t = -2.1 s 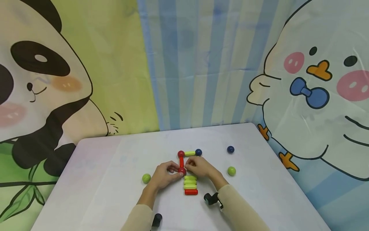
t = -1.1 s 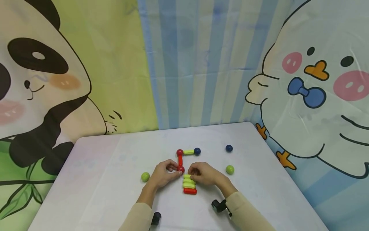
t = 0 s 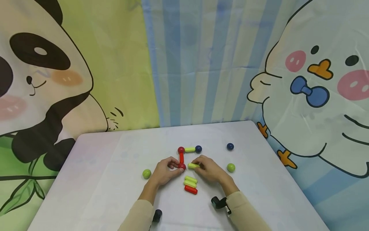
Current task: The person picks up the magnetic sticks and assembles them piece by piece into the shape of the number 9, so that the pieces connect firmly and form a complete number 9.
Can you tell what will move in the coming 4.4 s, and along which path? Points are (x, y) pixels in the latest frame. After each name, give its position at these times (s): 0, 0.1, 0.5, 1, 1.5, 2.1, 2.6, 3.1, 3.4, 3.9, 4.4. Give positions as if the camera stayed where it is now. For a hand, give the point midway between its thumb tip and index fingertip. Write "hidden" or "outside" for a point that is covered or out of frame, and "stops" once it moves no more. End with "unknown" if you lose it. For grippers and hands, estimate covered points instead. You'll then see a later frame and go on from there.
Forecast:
right hand: (192, 168) (192, 167) (193, 165) (191, 166) (191, 167) (193, 166) (193, 166) (197, 164) (199, 168) (190, 179) (190, 180)

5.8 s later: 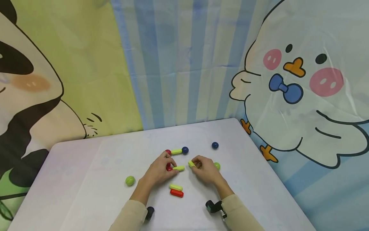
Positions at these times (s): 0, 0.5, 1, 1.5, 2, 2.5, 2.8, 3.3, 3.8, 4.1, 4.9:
yellow-green magnetic stick: (193, 166) (191, 163) (190, 161) (189, 160) (189, 159) stops
left hand: (175, 170) (175, 158) (177, 152) stops
right hand: (190, 166) (190, 163) (189, 161) (188, 160) (187, 159) (185, 159) (185, 159) (185, 158) (189, 153) (197, 150) (211, 146)

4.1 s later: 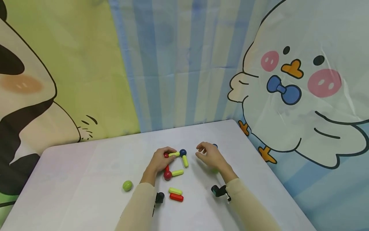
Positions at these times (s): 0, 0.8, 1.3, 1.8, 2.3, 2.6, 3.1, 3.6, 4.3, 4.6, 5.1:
dark blue magnetic ball: (216, 145) (215, 147) (214, 149) (210, 149) (204, 151) (203, 154) (197, 160) (195, 165) (191, 169) stops
left hand: (174, 155) (174, 155) (173, 154) (172, 151) (173, 160) (174, 164) (175, 171) stops
right hand: (196, 152) (210, 148) (210, 149) (207, 150) (201, 151) (200, 154) (194, 159) (192, 165) (188, 170) stops

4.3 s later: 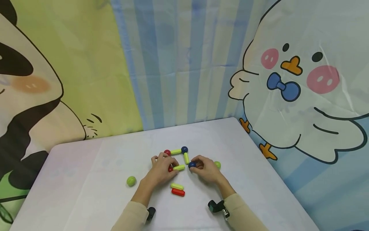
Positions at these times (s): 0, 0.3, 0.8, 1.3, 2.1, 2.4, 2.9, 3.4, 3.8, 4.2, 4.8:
left hand: (177, 171) (177, 170) (176, 171) (177, 172) (180, 172) (180, 172) (179, 172) (179, 172) (180, 171) (179, 166) (172, 163)
right hand: (190, 166) (189, 167) (188, 167) (187, 168) (189, 160) (187, 156) stops

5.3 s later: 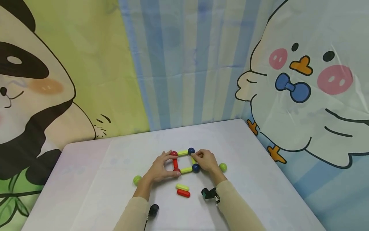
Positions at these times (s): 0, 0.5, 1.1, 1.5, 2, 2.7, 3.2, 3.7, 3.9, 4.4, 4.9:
yellow-green magnetic stick: (182, 187) (182, 187) (182, 187) (182, 187) (182, 187) (182, 188) (183, 188) (181, 184) (182, 183) (185, 175) (188, 174)
right hand: (192, 157) (194, 159) (180, 174) (176, 183) (176, 184) (177, 193) (178, 196) (178, 186) (179, 185) (182, 177) (186, 172)

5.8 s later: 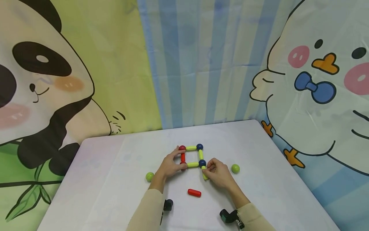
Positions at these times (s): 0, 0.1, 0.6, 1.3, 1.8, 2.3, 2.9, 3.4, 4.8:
right hand: (204, 170) (204, 170) (203, 170) (201, 163) (199, 161) (200, 162) (201, 161) (213, 162) (229, 172)

